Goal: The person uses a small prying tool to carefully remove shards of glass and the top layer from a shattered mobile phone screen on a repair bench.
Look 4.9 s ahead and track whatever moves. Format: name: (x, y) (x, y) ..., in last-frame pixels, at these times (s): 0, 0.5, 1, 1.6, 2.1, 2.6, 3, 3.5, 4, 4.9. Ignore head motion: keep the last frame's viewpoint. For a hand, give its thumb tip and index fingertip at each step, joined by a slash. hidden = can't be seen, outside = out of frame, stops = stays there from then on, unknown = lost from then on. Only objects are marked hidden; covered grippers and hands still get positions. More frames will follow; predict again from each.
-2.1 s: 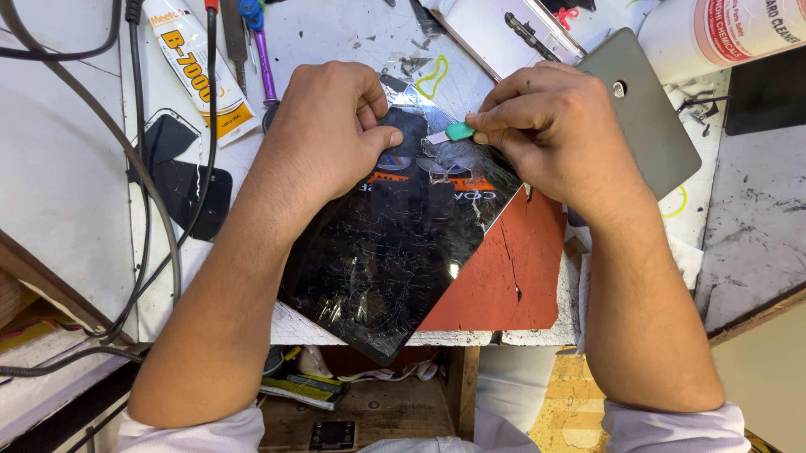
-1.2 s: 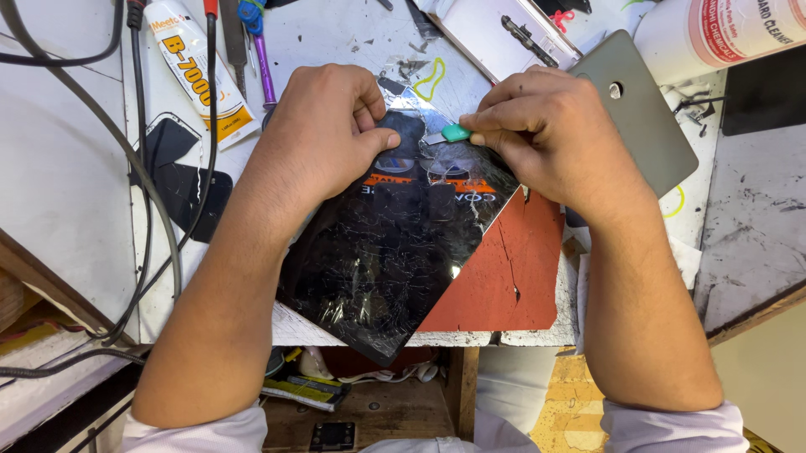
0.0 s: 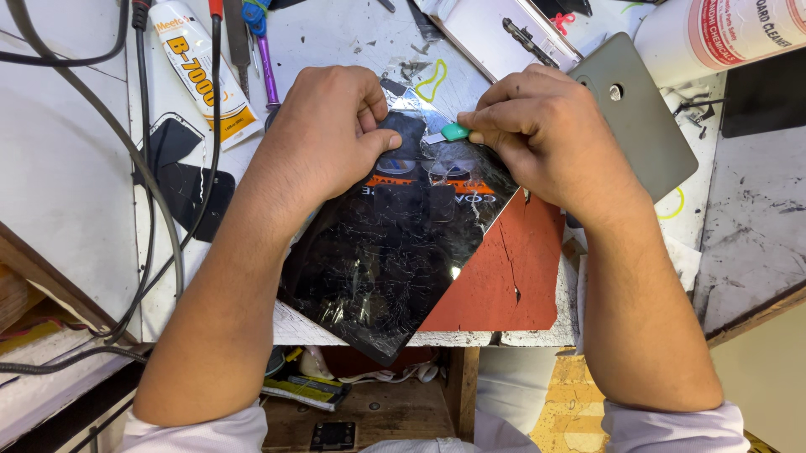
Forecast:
left hand: (395, 137)/(375, 123) (395, 137)/(375, 123) (394, 140)/(376, 124) (394, 140)/(376, 124) (393, 141)/(375, 125) (396, 143)/(373, 127) (395, 143)/(372, 127) (395, 143)/(374, 127) (392, 116)/(383, 95) (391, 119)/(385, 107)

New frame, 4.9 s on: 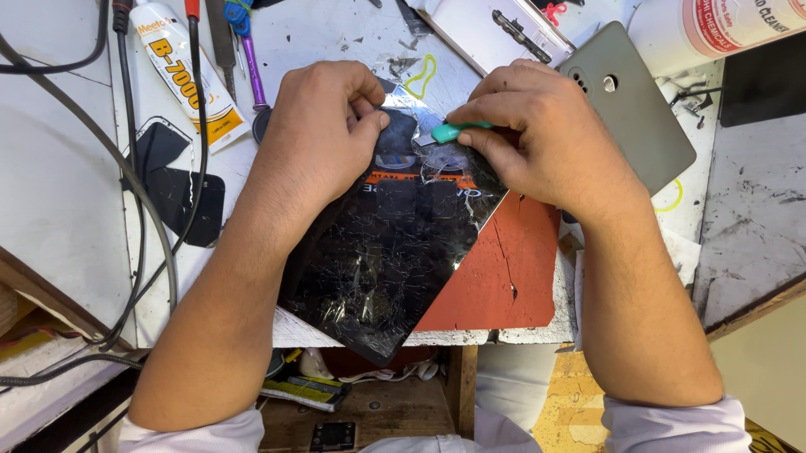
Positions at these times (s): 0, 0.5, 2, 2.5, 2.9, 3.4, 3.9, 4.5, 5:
green-handled craft knife: (446, 132) (445, 131) (452, 128) (449, 127) (447, 127) (448, 126) (446, 128) (445, 129) (465, 100)
left hand: (383, 117)/(378, 104) (384, 119)/(376, 111) (383, 122)/(376, 114) (383, 121)/(376, 115) (382, 121)/(377, 115) (403, 141)/(376, 112) (430, 154)/(373, 113) (423, 144)/(376, 111) (415, 139)/(375, 117)
right hand: (468, 142)/(456, 120) (464, 142)/(453, 116) (469, 136)/(461, 113) (468, 137)/(456, 112) (469, 136)/(457, 118) (468, 136)/(459, 117) (465, 133)/(458, 119) (464, 132)/(459, 119) (496, 106)/(487, 97)

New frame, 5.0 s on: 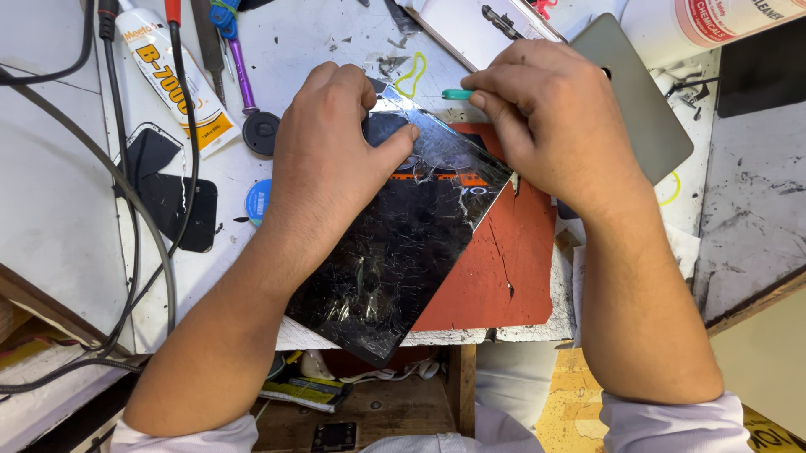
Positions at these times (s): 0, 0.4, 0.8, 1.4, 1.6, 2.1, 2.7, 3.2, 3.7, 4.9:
green-handled craft knife: (457, 94) (455, 96) (453, 99) (452, 99) (453, 101) (449, 128) (444, 131) stops
left hand: (407, 135)/(366, 113) (407, 131)/(365, 119) (401, 128)/(366, 120) (400, 128)/(366, 119) (411, 134)/(368, 119) (359, 72)/(347, 84) (355, 71)/(361, 72) (369, 74)/(359, 96) (369, 92)/(371, 95) (374, 95)/(376, 94)
right hand: (488, 100)/(479, 90) (484, 102)/(474, 93) (481, 104)/(474, 95) (479, 104)/(472, 96) (476, 104)/(473, 97) (456, 141)/(461, 116) (453, 144)/(454, 117) (452, 143)/(456, 116) stops

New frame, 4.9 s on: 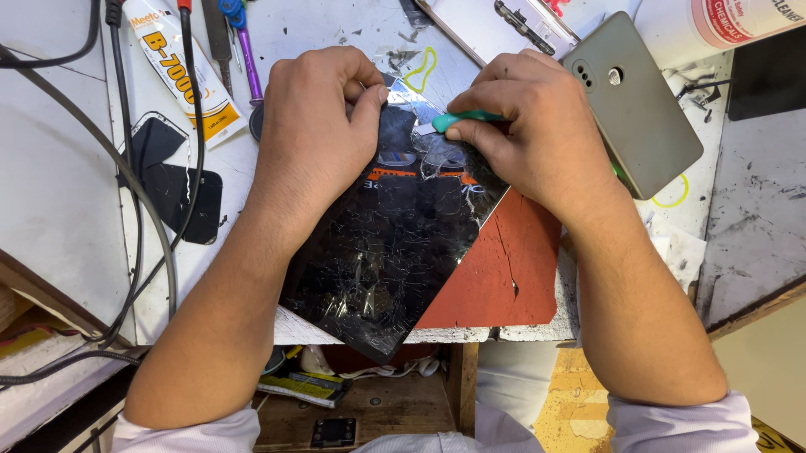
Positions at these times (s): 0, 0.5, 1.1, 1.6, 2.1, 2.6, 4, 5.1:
green-handled craft knife: (446, 122) (446, 123) (440, 120) (449, 100) (449, 124) (448, 123) (448, 116) (448, 123)
left hand: (378, 89)/(380, 88) (384, 86)/(378, 87) (382, 82)/(375, 83) (403, 97)/(400, 83) (383, 91)/(377, 82) (384, 102)/(374, 96) (383, 108)/(374, 103) (384, 110)/(374, 104)
right hand: (451, 135)/(455, 108) (453, 138)/(456, 110) (452, 127)/(460, 112) (463, 104)/(469, 99) (457, 138)/(460, 112) (454, 136)/(459, 112) (453, 129)/(460, 105) (456, 137)/(460, 113)

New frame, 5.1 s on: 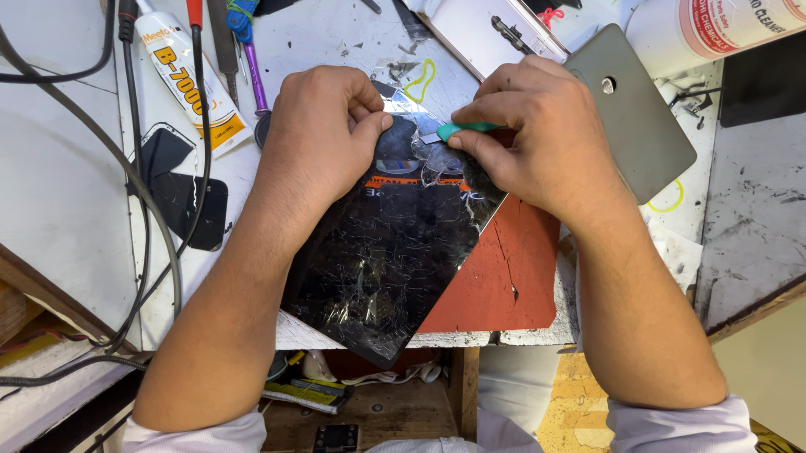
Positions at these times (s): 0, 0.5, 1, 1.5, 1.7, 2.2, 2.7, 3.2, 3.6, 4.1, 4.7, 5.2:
green-handled craft knife: (448, 131) (445, 129) (446, 129) (440, 127) (455, 106) (440, 136) (439, 137) (440, 136) (439, 134) (446, 132) stops
right hand: (456, 144)/(460, 121) (450, 141)/(456, 118) (450, 140)/(459, 118) (452, 133)/(458, 121) (470, 111)/(476, 109) (449, 141)/(459, 126) (449, 143)/(459, 131) (448, 144)/(458, 129) (450, 138)/(456, 125) (450, 144)/(455, 121) (451, 144)/(458, 121) (450, 143)/(462, 123)

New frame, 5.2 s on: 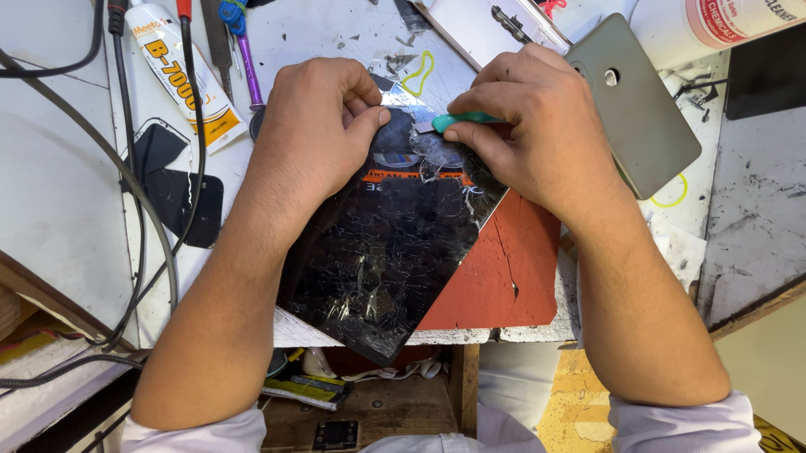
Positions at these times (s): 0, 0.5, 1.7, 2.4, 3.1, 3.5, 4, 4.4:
green-handled craft knife: (445, 122) (443, 127) (445, 119) (569, 55) (632, 24) (633, 23) (631, 25) (523, 34)
left hand: (384, 113)/(374, 105) (384, 113)/(374, 105) (402, 130)/(408, 113) (397, 103)/(386, 94) (358, 37)/(359, 45) (334, 15)/outside (348, 8)/outside (366, 25)/(340, 62)
right hand: (450, 135)/(462, 115) (451, 141)/(453, 114) (448, 130)/(458, 108) (515, 79)/(561, 76) (599, 9)/(617, 32) (592, 3)/(609, 28) (590, 6)/(608, 25) (517, 60)/(517, 8)

